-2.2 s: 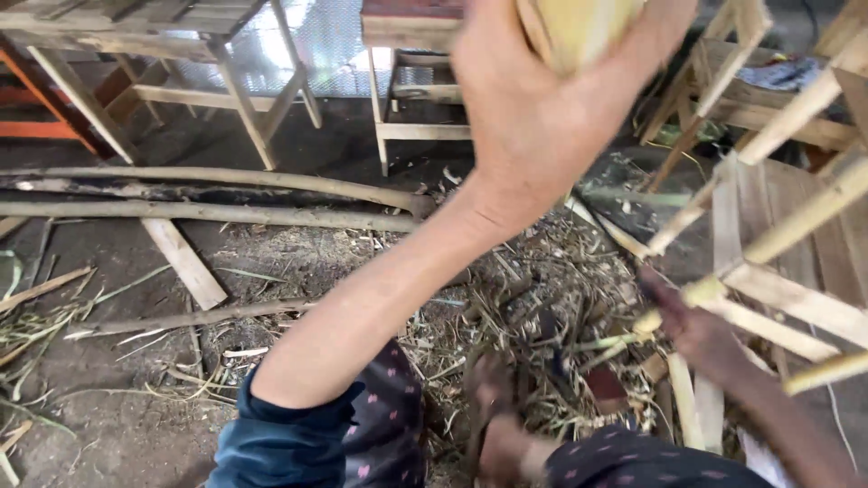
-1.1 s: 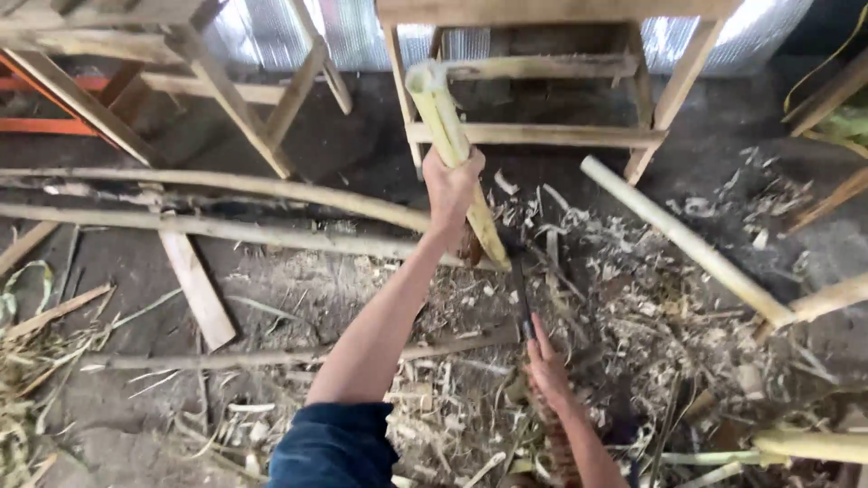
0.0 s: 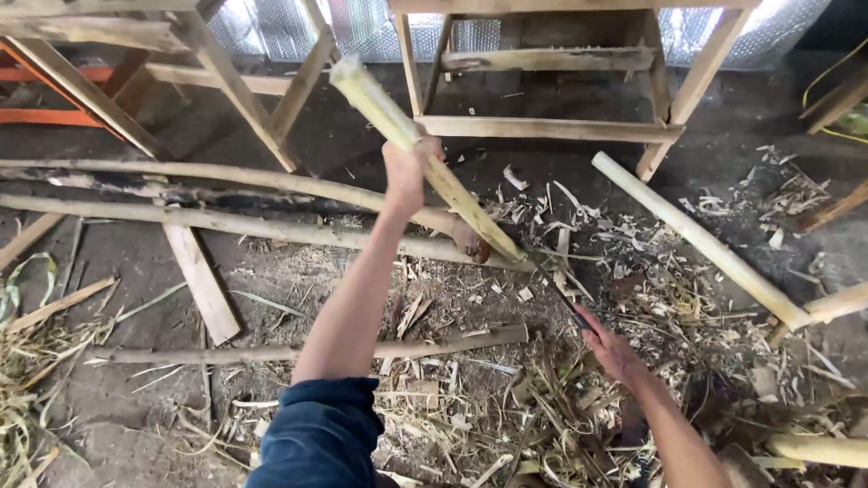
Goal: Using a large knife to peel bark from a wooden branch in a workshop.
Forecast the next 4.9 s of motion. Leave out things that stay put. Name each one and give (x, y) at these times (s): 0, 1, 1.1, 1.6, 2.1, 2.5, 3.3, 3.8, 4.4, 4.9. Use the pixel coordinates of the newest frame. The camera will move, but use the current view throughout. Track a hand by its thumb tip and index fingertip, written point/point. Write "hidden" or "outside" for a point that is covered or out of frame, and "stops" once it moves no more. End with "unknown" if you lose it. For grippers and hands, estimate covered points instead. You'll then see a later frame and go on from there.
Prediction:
pale peeled wooden branch: (423, 160) (417, 112) (417, 108) (391, 132) (373, 118) (363, 118) (351, 122) (365, 121) (357, 113) (360, 122)
large knife: (556, 287) (509, 275) (535, 239) (507, 270) (501, 258) (503, 268) (490, 247) (495, 252) (483, 242) (506, 253)
left hand: (439, 149)/(428, 137) (438, 100)/(428, 97) (439, 101)/(432, 97) (408, 117)/(404, 121) (385, 106)/(371, 100) (376, 97)/(348, 85) (375, 127)/(363, 103) (394, 133)/(386, 107) (372, 78)/(349, 85) (370, 79)/(353, 76)
right hand: (584, 332)/(576, 309) (515, 310)/(521, 277) (532, 293)/(544, 255) (523, 324)/(528, 295) (512, 322)/(511, 295) (514, 318)/(517, 292) (507, 315)/(509, 291) (507, 317)/(509, 293) (504, 310)/(509, 279) (512, 320)/(523, 289)

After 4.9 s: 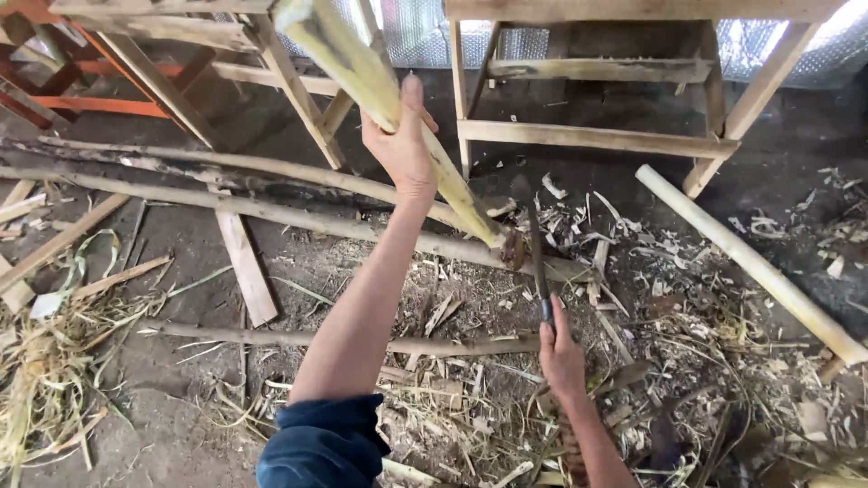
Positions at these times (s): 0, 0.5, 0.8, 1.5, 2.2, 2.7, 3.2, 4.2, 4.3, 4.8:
pale peeled wooden branch: (400, 125) (410, 130) (404, 149) (406, 138) (404, 149) (401, 144) (407, 123) (398, 134) (419, 137) (420, 149)
large knife: (537, 258) (507, 249) (500, 253) (508, 270) (527, 270) (529, 287) (529, 265) (528, 271) (532, 303) (573, 273)
left hand: (412, 84)/(395, 81) (421, 85)/(416, 92) (411, 106)/(409, 115) (412, 105)/(418, 128) (394, 100)/(401, 113) (395, 96)/(383, 97) (409, 81)/(400, 80) (401, 93)/(389, 91) (428, 106)/(421, 102) (445, 98)/(413, 85)
right hand: (541, 325)/(553, 294) (523, 331)/(531, 297) (509, 324)/(515, 292) (522, 335)/(524, 300) (527, 332)/(538, 298) (533, 337)/(543, 303) (528, 333)/(542, 302) (536, 341)/(550, 307) (530, 341)/(546, 304) (557, 355)/(576, 321)

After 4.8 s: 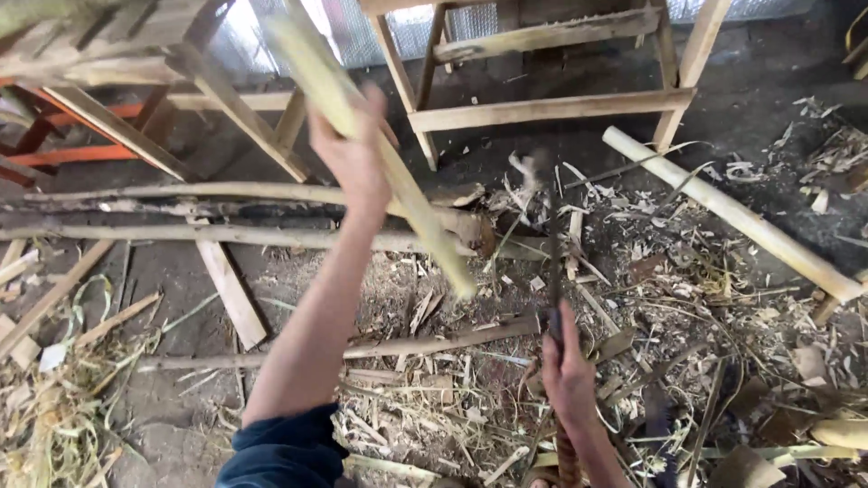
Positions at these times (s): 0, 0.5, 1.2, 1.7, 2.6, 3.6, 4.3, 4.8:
pale peeled wooden branch: (369, 152) (348, 146) (343, 151) (337, 148) (300, 146) (332, 173) (331, 166) (373, 176)
large knife: (553, 258) (517, 275) (468, 244) (507, 269) (507, 268) (490, 252) (500, 250) (480, 258)
left hand: (384, 98)/(354, 88) (332, 103)/(328, 103) (336, 106)/(324, 104) (308, 99)/(298, 103) (203, 93)/(225, 79) (303, 129)/(276, 126) (306, 127)/(298, 128) (331, 111)/(307, 123)
right hand: (545, 343)/(561, 306) (524, 360)/(537, 328) (493, 329)/(496, 296) (508, 321)/(514, 290) (520, 349)/(529, 317) (493, 314)/(499, 278) (510, 319)/(519, 287) (498, 326)/(502, 293)

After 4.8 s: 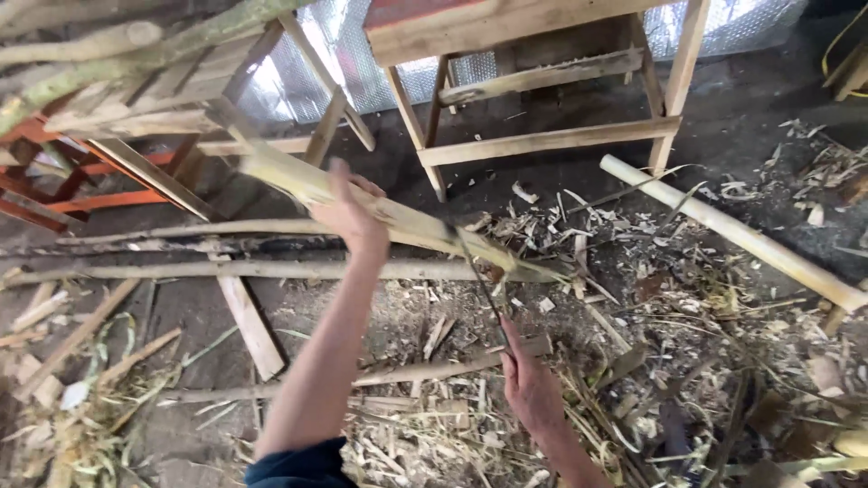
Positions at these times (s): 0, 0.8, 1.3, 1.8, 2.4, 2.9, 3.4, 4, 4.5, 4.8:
pale peeled wooden branch: (377, 213) (348, 203) (344, 208) (342, 218) (344, 215) (343, 224) (346, 220) (350, 224) stops
large knife: (481, 285) (499, 281) (463, 259) (509, 298) (499, 292) (492, 289) (505, 301) (461, 272) (469, 266) (484, 296)
left hand: (338, 157)/(316, 168) (306, 155)/(304, 167) (302, 169)/(291, 166) (296, 180)/(293, 178) (308, 186)/(295, 174) (318, 188)/(312, 186) (311, 190)/(309, 190) (314, 193)/(315, 186) (317, 193)/(313, 190) (321, 187)/(310, 187)
right hand: (502, 351)/(505, 318) (504, 336)/(505, 298) (485, 331)/(485, 300) (516, 350)/(520, 312) (510, 344)/(513, 310) (509, 358)/(512, 326) (515, 351)/(518, 319) (499, 357)/(498, 327) (504, 353)/(503, 321) (503, 352)/(503, 319)

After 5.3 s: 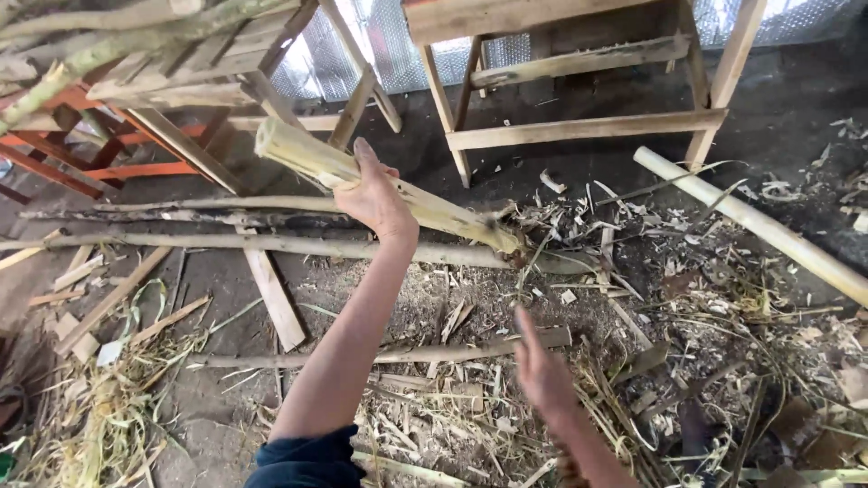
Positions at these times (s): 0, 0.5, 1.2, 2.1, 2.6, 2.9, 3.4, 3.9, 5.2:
large knife: (513, 285) (491, 283) (481, 278) (521, 247) (512, 260) (509, 265) (517, 267) (522, 284) (542, 288)
left hand: (364, 144)/(348, 151) (351, 166)/(334, 157) (381, 180)/(373, 174) (382, 165)/(370, 164) (380, 172)/(367, 168) (374, 171)/(365, 166) (380, 164)/(361, 156) (376, 164)/(369, 165) (395, 176)/(383, 170)
right hand: (516, 344)/(520, 311) (511, 345)/(513, 311) (507, 353)/(510, 318) (534, 340)/(541, 307) (531, 353)/(537, 319) (531, 349)/(536, 316) (541, 346)/(537, 315) (532, 347)/(534, 311) (548, 354)/(555, 320)

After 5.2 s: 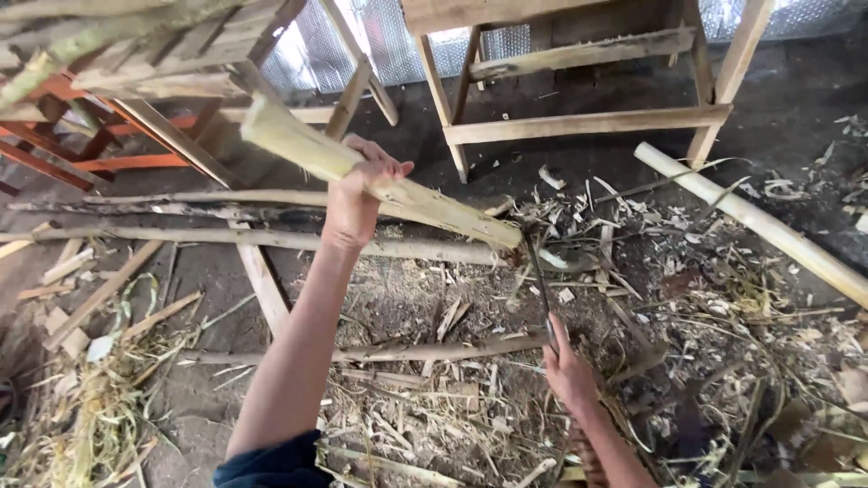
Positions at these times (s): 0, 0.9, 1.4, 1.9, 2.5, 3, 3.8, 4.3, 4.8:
pale peeled wooden branch: (382, 183) (392, 186) (337, 176) (326, 228) (348, 233) (439, 224) (444, 217) (515, 213) (513, 208)
large knife: (538, 282) (549, 286) (611, 333) outside stops
left hand: (384, 167)/(371, 161) (434, 184)/(425, 180) (266, 113)/(317, 106) (200, 127)/(289, 137) (221, 167)/(273, 160) (299, 172)/(352, 166) (331, 173)/(381, 177) (374, 178)/(421, 166) (396, 169)/(442, 169)
right hand: (543, 347)/(550, 313) (553, 350)/(559, 313) (612, 380)/(631, 345) (516, 441)/(543, 377) (810, 417)/(857, 441) (670, 429)/(681, 366) (861, 438)/(840, 347) (710, 320)/(676, 351) (842, 458)/outside

